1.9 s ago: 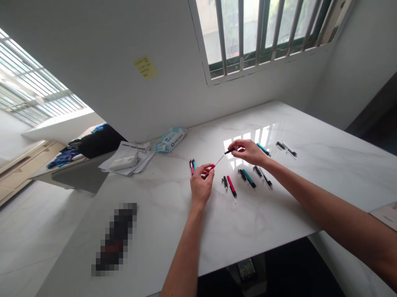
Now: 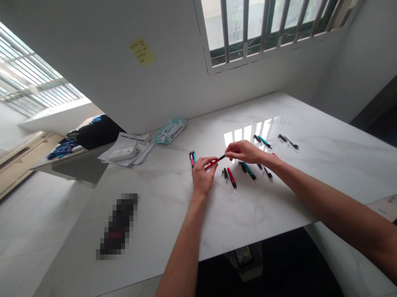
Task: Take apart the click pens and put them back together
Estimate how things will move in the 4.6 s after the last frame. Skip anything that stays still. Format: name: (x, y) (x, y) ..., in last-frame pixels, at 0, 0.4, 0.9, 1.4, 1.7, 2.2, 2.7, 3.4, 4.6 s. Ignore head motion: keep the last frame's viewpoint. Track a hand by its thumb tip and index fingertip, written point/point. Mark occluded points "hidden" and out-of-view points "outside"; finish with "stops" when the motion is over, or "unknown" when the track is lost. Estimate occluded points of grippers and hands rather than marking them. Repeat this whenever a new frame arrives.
red click pen barrel: (212, 163) (213, 164) (212, 165) (212, 164) (214, 164) (214, 155) (211, 153) (198, 160) (197, 157)
black pen grip section: (222, 157) (222, 157) (222, 157) (223, 157) (222, 160) (223, 152) (222, 153) hidden (199, 167)
left hand: (216, 163)/(219, 159) (217, 163)/(219, 159) (216, 163)/(219, 159) (216, 164)/(219, 160) (215, 163)/(219, 161) (201, 157)/(200, 156) (187, 161)/(186, 158) (191, 169)/(192, 167) (197, 168)/(198, 164)
right hand: (226, 156)/(226, 157) (226, 156)/(226, 157) (225, 158)/(225, 158) (225, 158)/(225, 157) (224, 156)/(231, 161) (224, 148)/(230, 157) (226, 156)/(221, 156) (205, 170)/(204, 164) (227, 179)/(215, 166)

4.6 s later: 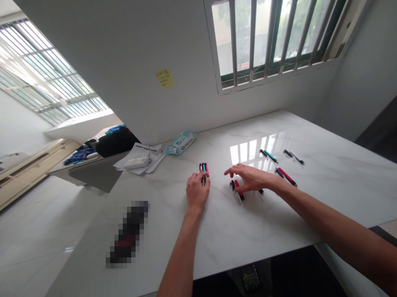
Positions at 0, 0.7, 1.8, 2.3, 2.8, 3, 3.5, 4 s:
black pen grip section: (233, 186) (234, 183) (221, 179) stops
silver pen tip: (230, 186) hidden (226, 177) stops
left hand: (207, 178)/(208, 174) (214, 178)/(217, 174) (225, 181)/(223, 180) (224, 179)/(221, 178) (225, 180)/(222, 179) stops
right hand: (236, 190)/(225, 176) (237, 189)/(226, 177) (232, 179)/(226, 179) (229, 175)/(226, 176) (227, 177)/(224, 176) (226, 176)/(226, 178) (227, 178)/(227, 178) (229, 178)/(229, 179)

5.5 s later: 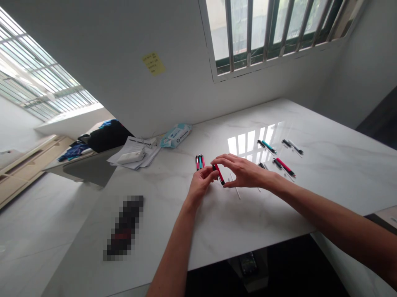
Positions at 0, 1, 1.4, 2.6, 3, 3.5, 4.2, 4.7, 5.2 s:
red click pen barrel: (219, 174) (216, 168) (221, 170) (205, 167) (205, 167) (212, 166) (220, 169) (208, 167) (208, 166)
black pen grip section: (213, 168) (213, 168) (217, 171) (199, 160) (200, 160) (211, 166) (217, 171) (205, 163) (206, 166)
thin pen ink refill: (236, 188) (236, 188) (236, 188) (233, 192) (228, 191) (227, 161) (226, 156) (206, 151) (217, 156)
left hand: (220, 171)/(219, 171) (218, 170)/(217, 167) (222, 173)/(222, 170) (204, 164)/(203, 162) (205, 164)/(204, 161) (214, 168)/(212, 165) (221, 172)/(220, 169) (209, 166)/(208, 162) (210, 167)/(210, 165)
right hand: (225, 185)/(210, 166) (229, 166)/(226, 165) (225, 166)/(225, 167) (234, 186)/(234, 191) (230, 188)/(230, 191) (226, 158)/(223, 156) (223, 164)/(220, 161) (230, 181)/(228, 182) (228, 180)/(223, 176)

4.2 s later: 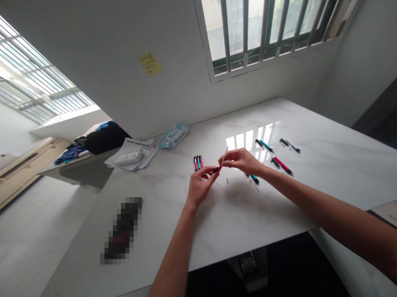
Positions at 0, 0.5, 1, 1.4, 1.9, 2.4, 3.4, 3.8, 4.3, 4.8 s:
red click pen barrel: (218, 169) (206, 167) (206, 167) (206, 168) (207, 168) (209, 169) stops
black pen grip section: (215, 171) (203, 164) (204, 167) (204, 168) (205, 168) (207, 169) stops
thin pen ink refill: (224, 156) (204, 151) (214, 156) (216, 157) (219, 159) (221, 160) stops
small pen spring: (228, 181) (226, 180) (222, 177) (223, 174) (227, 153) (228, 154) stops
left hand: (219, 172)/(218, 170) (207, 166)/(206, 163) (208, 168)/(208, 165) (208, 169)/(208, 166) (208, 169)/(209, 167) (211, 170)/(212, 168) stops
right hand: (221, 164)/(218, 161) (228, 181)/(226, 182) (227, 180)/(222, 176) (226, 172)/(224, 176) (229, 154)/(228, 151) (229, 156)/(226, 152) (233, 157)/(229, 157) (234, 155)/(229, 156) (234, 156)/(228, 152) (233, 158)/(226, 154)

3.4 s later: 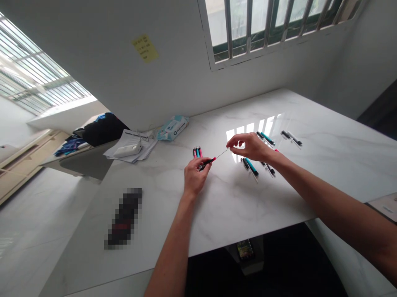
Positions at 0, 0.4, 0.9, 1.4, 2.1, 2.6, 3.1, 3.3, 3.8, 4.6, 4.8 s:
black pen grip section: (207, 162) (206, 162) (206, 162) (207, 162) (215, 163) (232, 143) (229, 148) (226, 152) (225, 159) (219, 159) (219, 158)
left hand: (210, 163)/(212, 160) (209, 163)/(211, 160) (209, 163)/(211, 160) (210, 163)/(212, 161) (219, 165)/(219, 162) (203, 163)/(204, 160) (205, 163)/(207, 161) (207, 164)/(209, 162) (212, 164)/(214, 163) stops
right hand: (232, 149)/(228, 149) (233, 147)/(229, 148) (233, 148)/(227, 144) (232, 150)/(226, 146) (218, 165)/(217, 162) (234, 147)/(228, 146) (230, 152)/(223, 152) (227, 155)/(221, 154) (222, 159)/(220, 158) stops

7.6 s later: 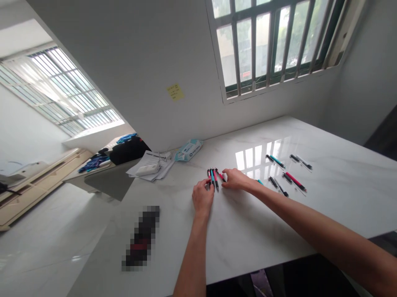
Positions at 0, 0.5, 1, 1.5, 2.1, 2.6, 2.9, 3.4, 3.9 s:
black pen grip section: hidden hidden hidden (258, 184) (256, 176) (241, 173) stops
left hand: (211, 185)/(211, 179) (210, 186)/(211, 181) (209, 185)/(210, 179) (211, 182)/(213, 177) (217, 180)/(219, 177) (245, 175)/(240, 177) (240, 177)/(238, 176) stops
right hand: (224, 184)/(223, 173) (220, 186)/(219, 180) (228, 179)/(222, 170) (259, 183)/(246, 171) (258, 182)/(246, 170) (248, 180)/(239, 167) (253, 177)/(246, 176) (247, 175)/(243, 170) (246, 172)/(244, 172)

